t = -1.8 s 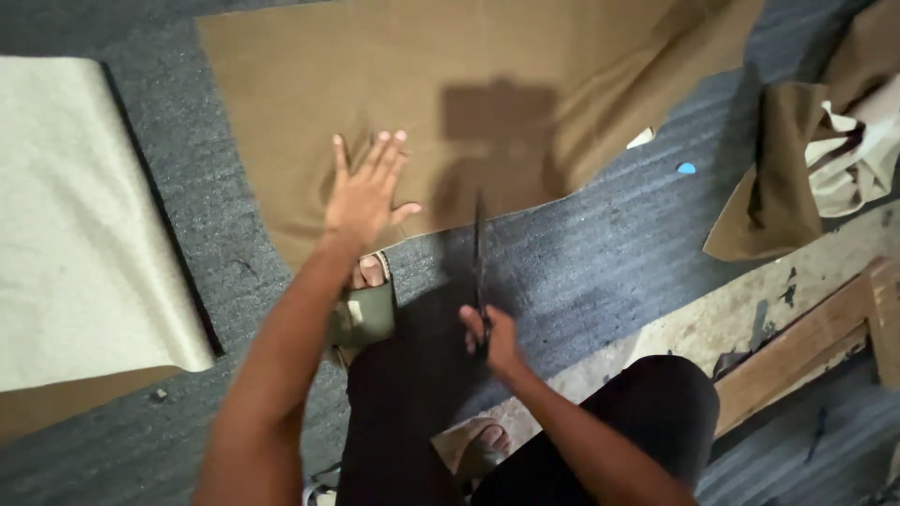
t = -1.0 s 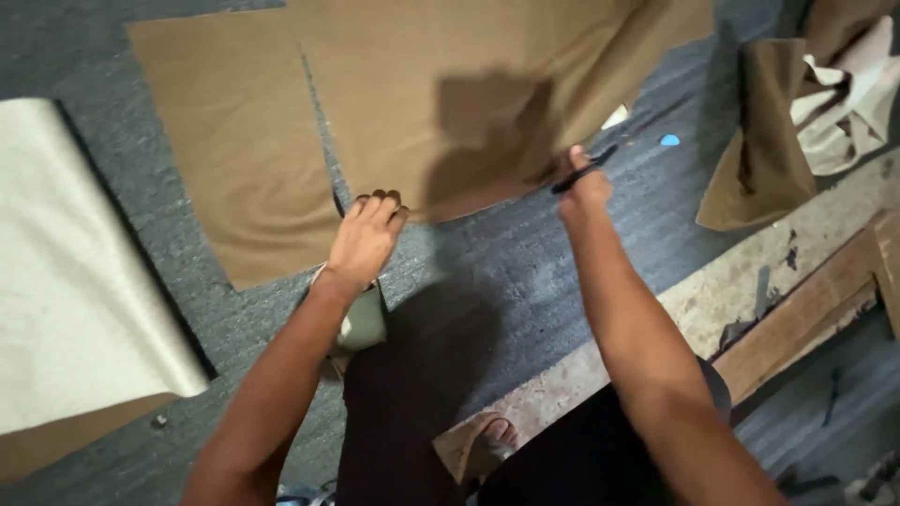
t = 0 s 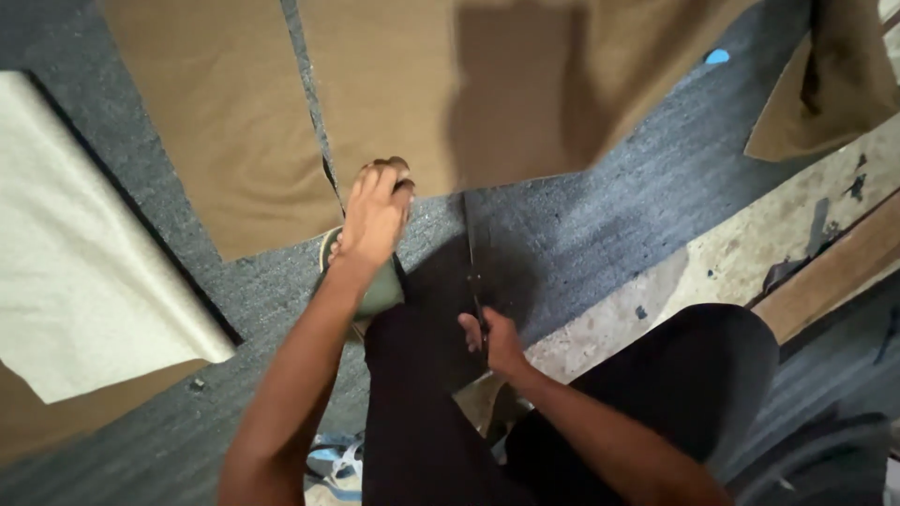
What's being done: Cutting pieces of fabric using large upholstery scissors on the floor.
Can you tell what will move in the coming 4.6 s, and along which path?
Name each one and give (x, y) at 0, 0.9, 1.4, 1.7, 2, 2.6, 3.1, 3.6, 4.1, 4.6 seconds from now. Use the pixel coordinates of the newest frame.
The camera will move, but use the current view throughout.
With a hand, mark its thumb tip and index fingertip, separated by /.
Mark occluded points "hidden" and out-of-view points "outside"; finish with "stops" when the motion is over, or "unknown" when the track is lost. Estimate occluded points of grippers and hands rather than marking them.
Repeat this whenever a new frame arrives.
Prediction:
large black-handled scissors: (474, 281) (478, 252) (471, 243) (469, 237) (471, 237) (468, 199) (464, 166) (461, 116) (456, 68) (455, 16)
large chalk-marked brown fabric sheet: (506, 77) (491, 60) stops
right hand: (464, 316)/(473, 330) (469, 290)/(473, 302) (461, 281)/(466, 295) (460, 276)/(467, 293) (459, 272)/(470, 289) (455, 236)/(463, 250) (451, 201)/(459, 224) (448, 150)/(456, 178) (443, 107)/(455, 140) (441, 61)/(457, 95)

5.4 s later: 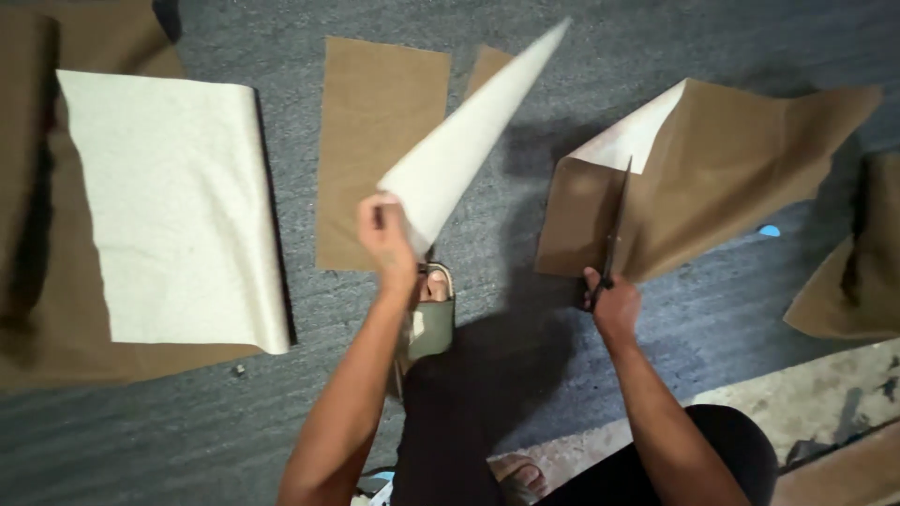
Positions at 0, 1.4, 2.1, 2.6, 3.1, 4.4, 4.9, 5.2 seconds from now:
large black-handled scissors: (613, 242) (621, 237) hidden hidden hidden (602, 241) (713, 257) (750, 164)
large chalk-marked brown fabric sheet: (689, 176) (787, 171) (787, 171) (787, 171) (787, 171) (718, 151) (653, 96) (679, 80)
rectangular brown fabric piece with white backing: (464, 148) (457, 158) (457, 158) (457, 158) (406, 120) (321, 95) stops
left hand: (391, 203)/(395, 204) (353, 272)/(330, 249) unknown
right hand: (586, 269)/(592, 290) (581, 281)/(606, 267) unknown

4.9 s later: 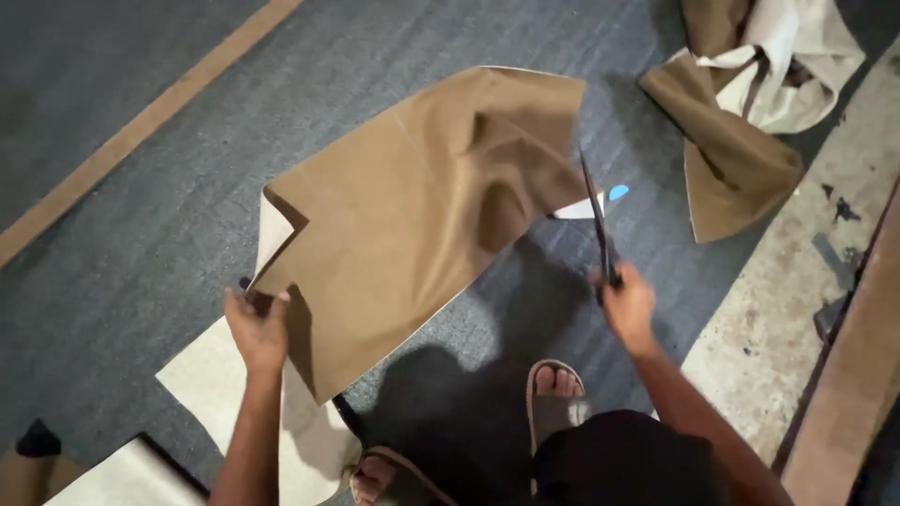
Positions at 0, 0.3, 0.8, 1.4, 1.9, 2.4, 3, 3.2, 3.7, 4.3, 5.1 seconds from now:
large black-handled scissors: (599, 228) (555, 138) (604, 46) (547, 330) (540, 332) (531, 320) (500, 310) (488, 304) (501, 306) (476, 291) (439, 262)
large chalk-marked brown fabric sheet: (415, 211) (409, 204) (438, 185) (340, 205) stops
left hand: (284, 295)/(246, 285) (325, 349)/(291, 327) (420, 374)/(396, 351) (309, 293)/(277, 260) (355, 341)/(321, 307) (360, 344)/(320, 305) (360, 347)/(320, 307) (359, 345)/(320, 308) (403, 376)/(406, 356) (408, 373)/(406, 359) (405, 360)/(401, 349)
right hand: (598, 274)/(610, 276) (564, 185)/(576, 169) (638, 104)/(641, 85) (570, 359)/(580, 364) (560, 365)/(571, 361) (552, 350)/(562, 346) (525, 344)/(537, 341) (517, 334)/(533, 333) (528, 336)/(538, 337) (500, 321)/(515, 322) (466, 296)/(482, 294)

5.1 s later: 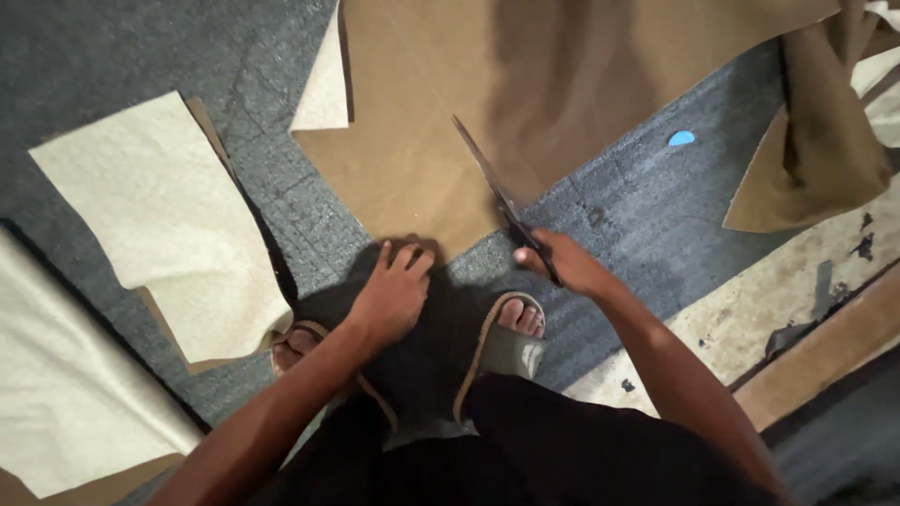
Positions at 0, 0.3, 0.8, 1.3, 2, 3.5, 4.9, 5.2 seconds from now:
large black-handled scissors: (503, 201) (502, 201) (485, 170) (471, 128) (454, 87) (469, 205) (521, 289) (518, 284)
rectangular brown fabric piece with white backing: hidden hidden hidden hidden hidden (288, 133) (238, 186) (238, 186)
left hand: (423, 293)/(420, 277) (426, 294)/(421, 277) (427, 299)/(429, 269) (435, 298)/(436, 264) (436, 293)/(437, 255) (246, 92)/(235, 34) (450, 266)/(446, 235) (449, 267)/(444, 236)
right hand: (518, 255)/(533, 259) (512, 251)/(528, 265) (493, 216)/(511, 233) (476, 178)/(487, 188) (451, 132)/(466, 151) (511, 244)/(510, 225) (527, 335)/(534, 333) (525, 330)/(530, 326)

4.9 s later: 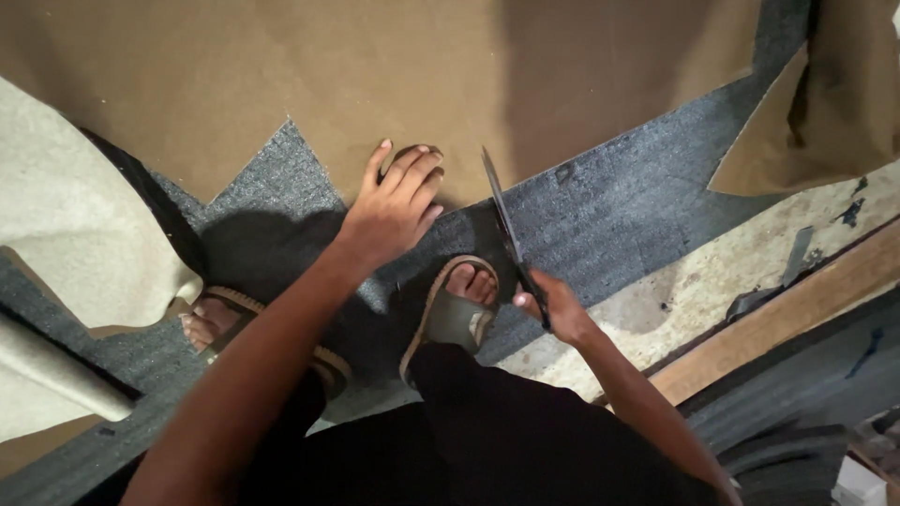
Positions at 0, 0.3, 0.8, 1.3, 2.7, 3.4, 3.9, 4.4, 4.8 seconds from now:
large black-handled scissors: (512, 245) (507, 237) (505, 233) (492, 193) (442, 15) outside outside (488, 43) (493, 92)
rectangular brown fabric piece with white backing: hidden hidden hidden hidden hidden hidden (388, 38) (401, 59) (387, 60)
left hand: (438, 212)/(436, 174) (436, 214)/(434, 175) (435, 209)/(434, 167) (435, 205)/(435, 166) (431, 196)/(431, 163) (436, 196)/(436, 157) outside outside outside
right hand: (514, 297)/(521, 294) (513, 292)/(518, 287) (510, 288)/(522, 291) (506, 245)/(512, 259) (460, 113)/(458, 118) (435, 57)/(450, 77) (447, 55)/(474, 73) (504, 125)/(533, 86) (447, 170)/(471, 146)

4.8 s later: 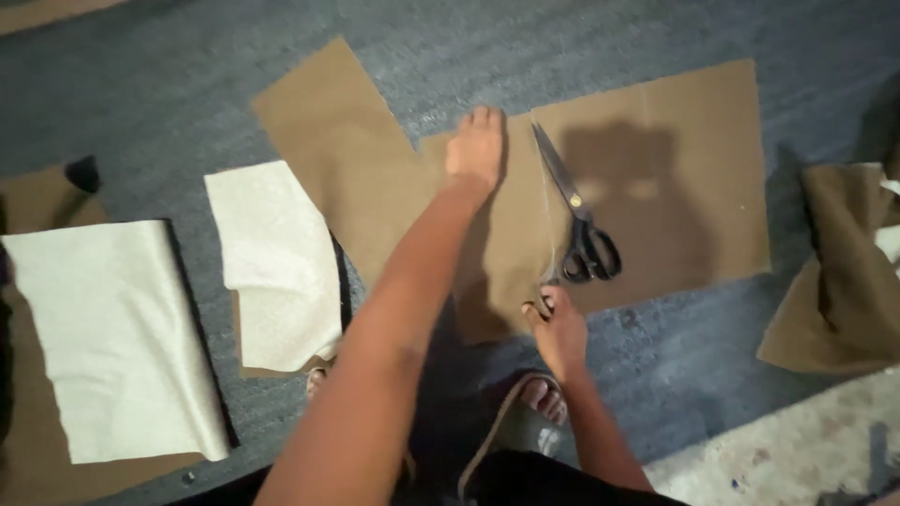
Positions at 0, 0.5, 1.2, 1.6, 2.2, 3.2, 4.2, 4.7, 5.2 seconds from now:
large black-handled scissors: (575, 202) (575, 202) (575, 202) (575, 202) (610, 204) (602, 442) (580, 390) (582, 365) (584, 333)
large chalk-marked brown fabric sheet: (654, 183) (654, 183) (654, 183) (654, 183) (702, 177) (622, 253) (558, 263) stops
rectangular brown fabric piece with white backing: (503, 225) (512, 219) (408, 167) (396, 167) stops
left hand: (491, 141)/(495, 113) (527, 142)/(507, 123) (336, 119)/(323, 106) (319, 128)/(289, 88) (557, 285)/(569, 264) (484, 339)/(492, 331) (497, 384)/(500, 366) stops
right hand: (529, 306)/(549, 292) (499, 303)/(500, 275) (435, 291)/(424, 272) (509, 293)/(516, 269) (577, 272)/(597, 251) outside/(557, 502) (547, 455)/(550, 463) (549, 425)/(552, 434) (554, 395)/(555, 409)

